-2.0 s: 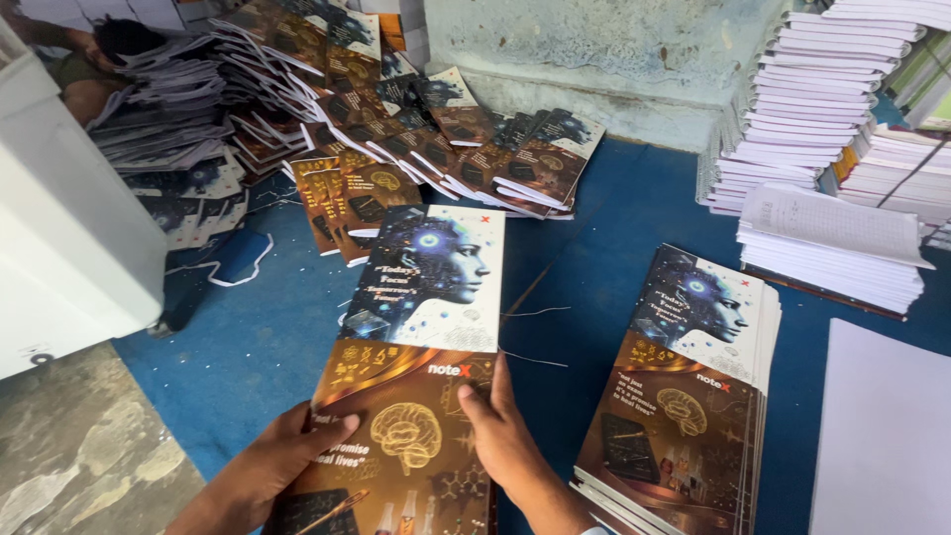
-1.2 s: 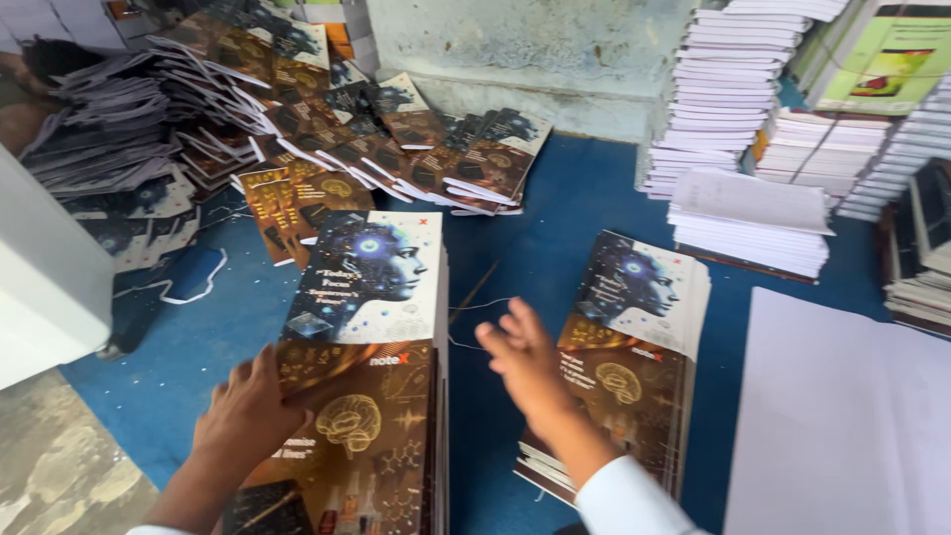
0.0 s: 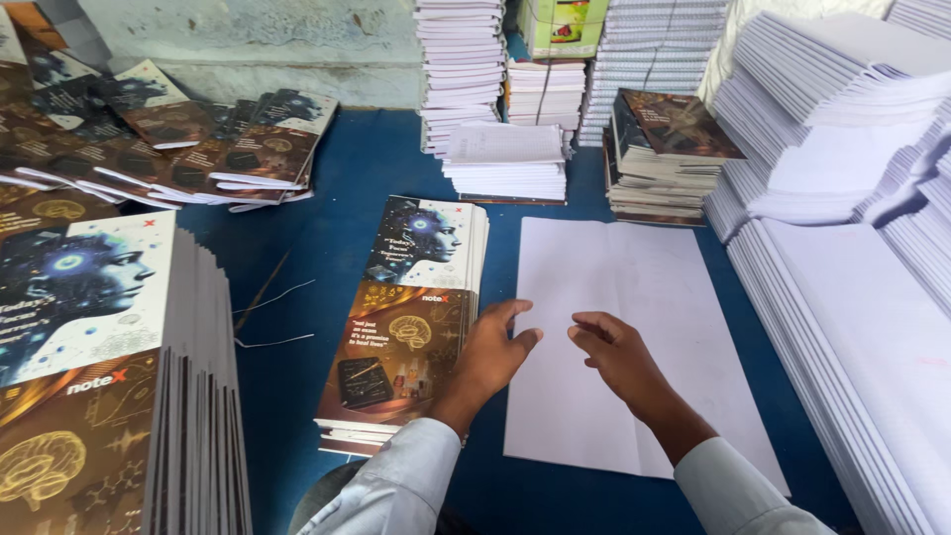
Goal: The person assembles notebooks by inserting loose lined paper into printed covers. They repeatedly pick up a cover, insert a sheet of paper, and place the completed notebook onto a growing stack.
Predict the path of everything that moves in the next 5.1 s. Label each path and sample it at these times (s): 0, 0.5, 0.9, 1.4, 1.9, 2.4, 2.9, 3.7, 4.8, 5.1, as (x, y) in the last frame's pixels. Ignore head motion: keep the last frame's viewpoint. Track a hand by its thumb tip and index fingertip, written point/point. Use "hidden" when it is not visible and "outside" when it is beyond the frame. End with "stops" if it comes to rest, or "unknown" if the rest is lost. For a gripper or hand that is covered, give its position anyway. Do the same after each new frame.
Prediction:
large white index sheet: (624, 330) (624, 330) (624, 330) (625, 335) (621, 335) (622, 336) (621, 335) (609, 337) (604, 340) (606, 344)
folded bundle of lined paper: (884, 334) (884, 334) (884, 334) (884, 334) (884, 334) (884, 334) (884, 334) (884, 334) (884, 334) (941, 359)
left hand: (539, 332)/(527, 304) (522, 388)/(524, 383) (515, 410)/(513, 411) (531, 398)/(529, 406) (538, 396)/(539, 401) (532, 389)/(526, 386) (539, 360)/(524, 380) (541, 375)/(521, 348) (535, 376)/(514, 352) (533, 379)/(512, 355)
right hand: (571, 329)/(575, 320) (591, 398)/(598, 383) (576, 452)/(585, 419) (567, 476)/(574, 444) (575, 440)/(575, 443) (575, 432)/(587, 447) (587, 420)/(594, 432) (698, 353)/(704, 344) (866, 400)/(880, 386) (884, 408)/(901, 386)

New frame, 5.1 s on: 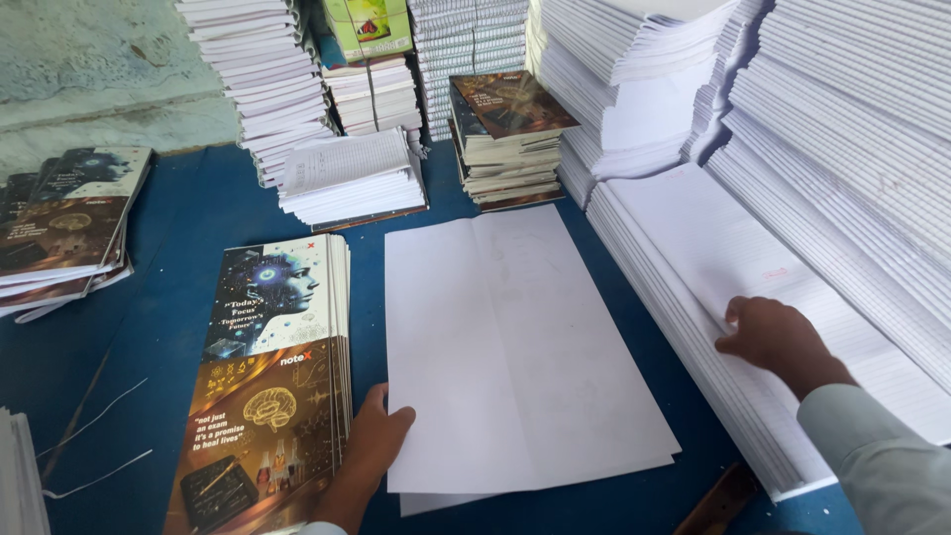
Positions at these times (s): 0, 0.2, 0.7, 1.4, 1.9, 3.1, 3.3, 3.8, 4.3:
large white index sheet: (505, 339) (507, 341) (494, 356) (490, 361) (489, 367) (482, 368) (473, 373) (449, 379) (444, 380)
folded bundle of lined paper: (750, 294) (762, 294) (734, 304) (740, 319) (735, 323) (679, 306) (608, 321) (542, 352) (542, 352)
left hand: (409, 412)/(388, 390) (409, 413)/(387, 389) (396, 413)/(369, 382) (390, 419)/(363, 388) (387, 426)/(372, 400) (382, 403)/(370, 396) (377, 422)/(368, 407) (384, 393)/(357, 394) (392, 451)/(343, 422)
right hand: (726, 345)/(736, 321) (735, 332)/(747, 328) (698, 339)/(714, 337) (726, 332)/(807, 326) (748, 344)/(791, 344) (698, 270)/(701, 265) (638, 292)/(634, 284) (574, 354)/(583, 347) (572, 355)/(580, 351)

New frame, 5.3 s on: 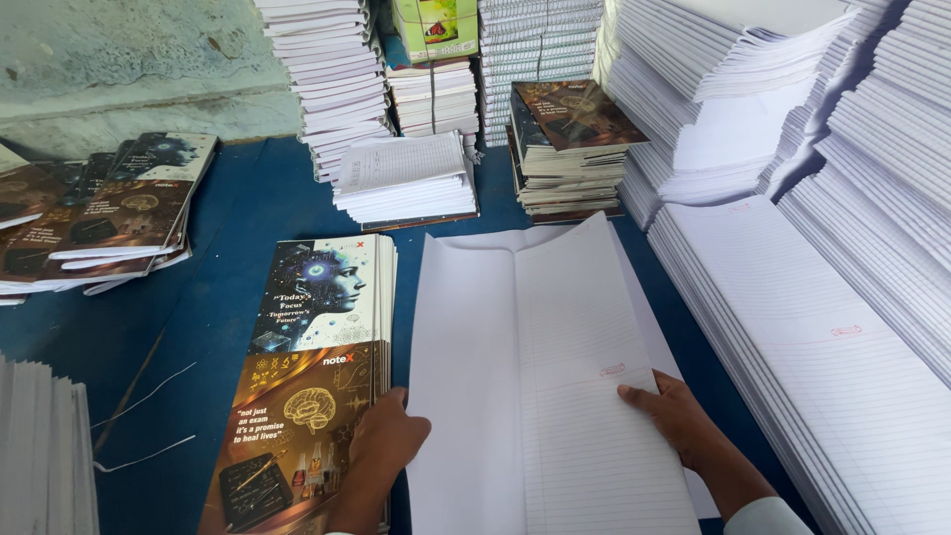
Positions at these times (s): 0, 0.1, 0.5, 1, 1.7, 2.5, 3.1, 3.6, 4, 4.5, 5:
large white index sheet: (483, 386) (483, 387) (484, 383) (522, 378) (566, 370) (578, 301) (605, 268) (602, 266) (600, 269) (590, 276) (610, 279)
left hand: (417, 427)/(401, 396) (419, 425)/(407, 405) (439, 419)/(441, 413) (532, 407)/(534, 411) (502, 411)/(505, 414) (498, 369)/(504, 347) (500, 341)/(511, 327) (493, 337)/(510, 324) (492, 335)/(513, 325) (513, 350)/(528, 346) (529, 367)/(536, 354)
right hand: (619, 386)/(630, 383) (621, 390)/(629, 384) (618, 391)/(625, 387) (610, 391)/(613, 390) (608, 397)/(611, 395) (624, 367)/(616, 353) (646, 368)/(642, 349) (650, 367)/(645, 349) (647, 368)/(641, 348) (651, 372)/(639, 358) (682, 332)/(654, 326)

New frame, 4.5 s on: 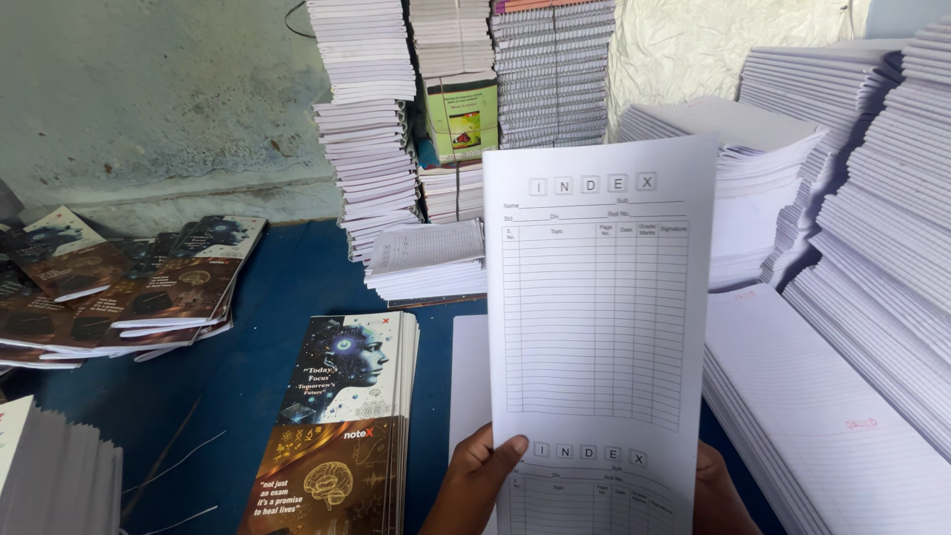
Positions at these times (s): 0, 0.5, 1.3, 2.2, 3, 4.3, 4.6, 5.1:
large white index sheet: (594, 364) (611, 370) (591, 370) (594, 403) (598, 406) (640, 440) (633, 441) (619, 439)
printed noteX cover: (330, 437) (330, 437) (330, 437) (330, 437) (329, 441) (529, 465) (523, 464) (518, 461)
left hand: (521, 436)/(536, 432) (535, 455)/(543, 440) (530, 448)/(535, 437) (403, 526)/(341, 472) (369, 473)/(369, 463) (521, 518)/(509, 524) (490, 512)/(456, 472) (514, 532)/(471, 487)
right hand: (659, 461)/(647, 446) (683, 423)/(658, 415) (629, 434)/(630, 427) (631, 438)/(636, 435) (634, 439)/(633, 437) (645, 460)/(648, 456) (639, 463)/(647, 457) (622, 466)/(624, 466)

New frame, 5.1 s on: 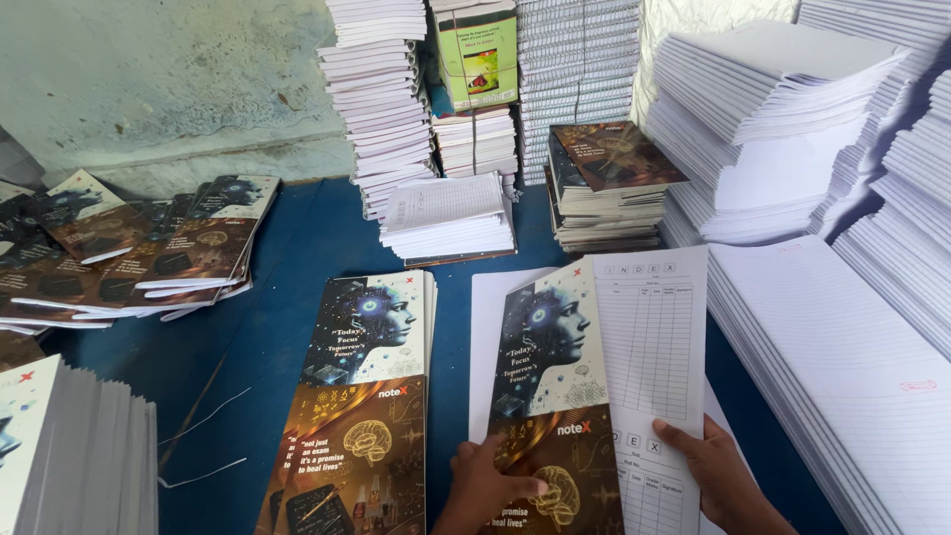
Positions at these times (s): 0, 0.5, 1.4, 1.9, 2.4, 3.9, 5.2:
printed noteX cover: (550, 419) (567, 433) (606, 400) (611, 397) (609, 395) (613, 401) (589, 385)
left hand: (546, 489)/(500, 443) (547, 472)/(539, 459) (506, 390)/(533, 395) (501, 382)/(530, 385) (499, 381)/(528, 386) (534, 396)/(544, 398) (535, 398)/(540, 393)
right hand: (660, 426)/(660, 425) (655, 428)/(656, 429) (673, 425)/(654, 405) (682, 424)/(662, 404) (680, 432)/(664, 414) (693, 394)/(657, 385) (639, 429)/(640, 419)

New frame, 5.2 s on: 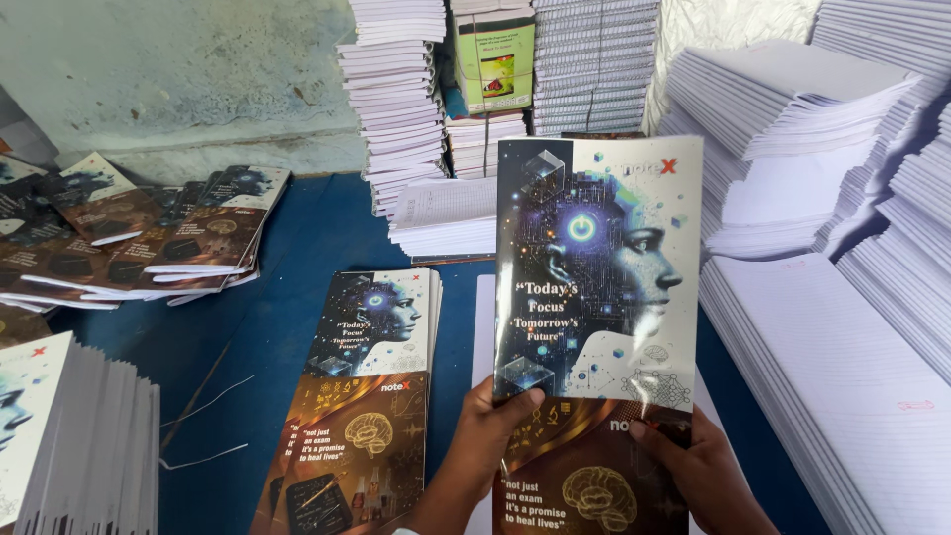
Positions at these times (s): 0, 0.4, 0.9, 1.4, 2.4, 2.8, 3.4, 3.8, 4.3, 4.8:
printed noteX cover: (594, 379) (625, 352) (507, 316) (119, 404) outside outside outside stops
left hand: (540, 391)/(544, 386) (552, 425)/(550, 384) (415, 441)/(379, 365) outside outside outside outside outside (379, 415)/(363, 365) (491, 428)/(488, 426)
right hand: (639, 427)/(640, 418) (672, 397)/(670, 381) (554, 350)/(558, 327) (105, 458)/(138, 396) outside outside outside/(57, 484) (265, 440)/(292, 387) (498, 425)/(520, 386) (571, 482)/(595, 452)

